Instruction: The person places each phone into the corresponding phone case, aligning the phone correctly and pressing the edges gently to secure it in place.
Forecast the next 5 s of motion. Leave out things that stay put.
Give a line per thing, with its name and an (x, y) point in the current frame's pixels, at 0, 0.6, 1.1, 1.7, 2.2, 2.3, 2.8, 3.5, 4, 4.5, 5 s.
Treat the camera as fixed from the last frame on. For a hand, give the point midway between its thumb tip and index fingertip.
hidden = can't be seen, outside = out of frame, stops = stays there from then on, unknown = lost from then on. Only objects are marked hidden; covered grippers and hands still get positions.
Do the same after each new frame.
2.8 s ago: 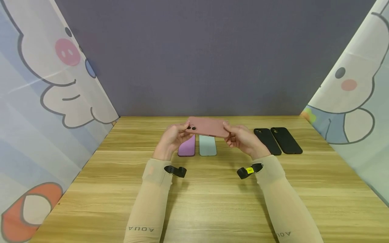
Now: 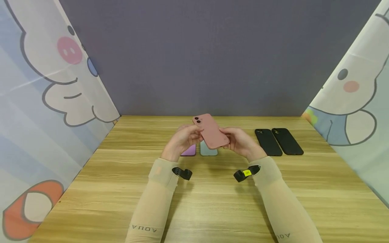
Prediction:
phone in pink case: (211, 131) (210, 132) (212, 133) (209, 134) (207, 135) (207, 135) (206, 137) (202, 138) (193, 134) (184, 137) (177, 138)
left hand: (202, 130) (203, 129) (206, 131) (206, 133) (211, 137) (211, 138) (209, 138) (206, 140) (196, 140) (185, 142) (176, 142)
right hand: (218, 131) (218, 131) (218, 131) (216, 133) (214, 135) (213, 135) (212, 136) (209, 138) (218, 138) (231, 137) (240, 139)

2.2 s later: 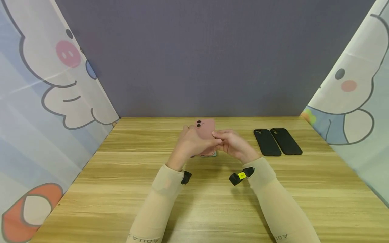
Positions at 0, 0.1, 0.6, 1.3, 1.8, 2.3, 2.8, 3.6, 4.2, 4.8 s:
phone in pink case: (205, 136) (205, 136) (205, 138) (201, 139) (191, 136) (182, 138) (176, 139) (164, 139) (158, 141) (158, 143)
left hand: (209, 137) (210, 139) (207, 139) (205, 141) (195, 141) (184, 143) (175, 143) (163, 141) (157, 144) (157, 145)
right hand: (212, 136) (212, 136) (210, 137) (208, 139) (216, 139) (229, 137) (238, 139) (259, 141) (264, 139) (266, 142)

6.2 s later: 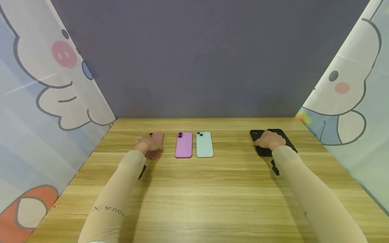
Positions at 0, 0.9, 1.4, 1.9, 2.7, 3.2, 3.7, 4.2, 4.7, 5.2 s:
left hand: (153, 145) (160, 142) (172, 137) (185, 136) (202, 145) (208, 150) stops

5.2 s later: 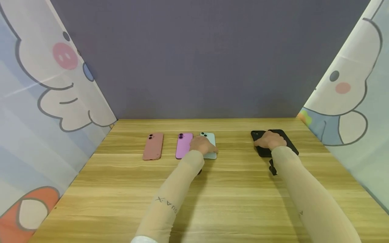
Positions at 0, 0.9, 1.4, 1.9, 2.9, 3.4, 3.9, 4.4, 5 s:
light blue phone: (208, 145) (210, 145) (209, 144) (208, 145) (205, 140) (203, 138) (205, 136) (204, 135) (204, 131)
black phone case: (264, 144) (263, 144) (259, 144) (253, 144) (242, 142) (236, 140) (231, 139) (227, 135) (223, 133)
left hand: (208, 148) (204, 146) (201, 143) (199, 143) (198, 141) (196, 138) (198, 138) (198, 136) (196, 131)
right hand: (262, 142) (263, 143) (258, 143) (252, 146) (241, 144) (236, 146) (231, 144) (228, 140) (224, 138)

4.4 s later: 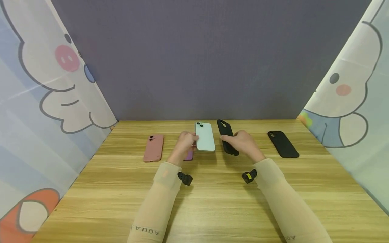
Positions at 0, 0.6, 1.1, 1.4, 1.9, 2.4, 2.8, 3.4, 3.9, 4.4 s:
black phone case: (228, 137) (223, 135) (219, 133) (219, 133) (219, 131) (217, 131) (216, 131) (214, 133) stops
right hand: (229, 142) (225, 140) (218, 137) (218, 135) (219, 131) (217, 131) (217, 131) (214, 133) stops

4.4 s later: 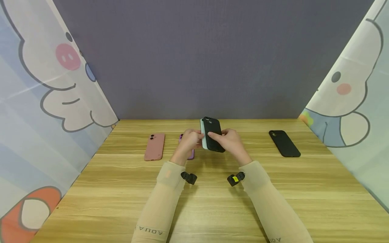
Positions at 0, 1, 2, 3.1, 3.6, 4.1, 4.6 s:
black phone case: (213, 134) (213, 133) (214, 132) (213, 133) (212, 133) (210, 131) (206, 128)

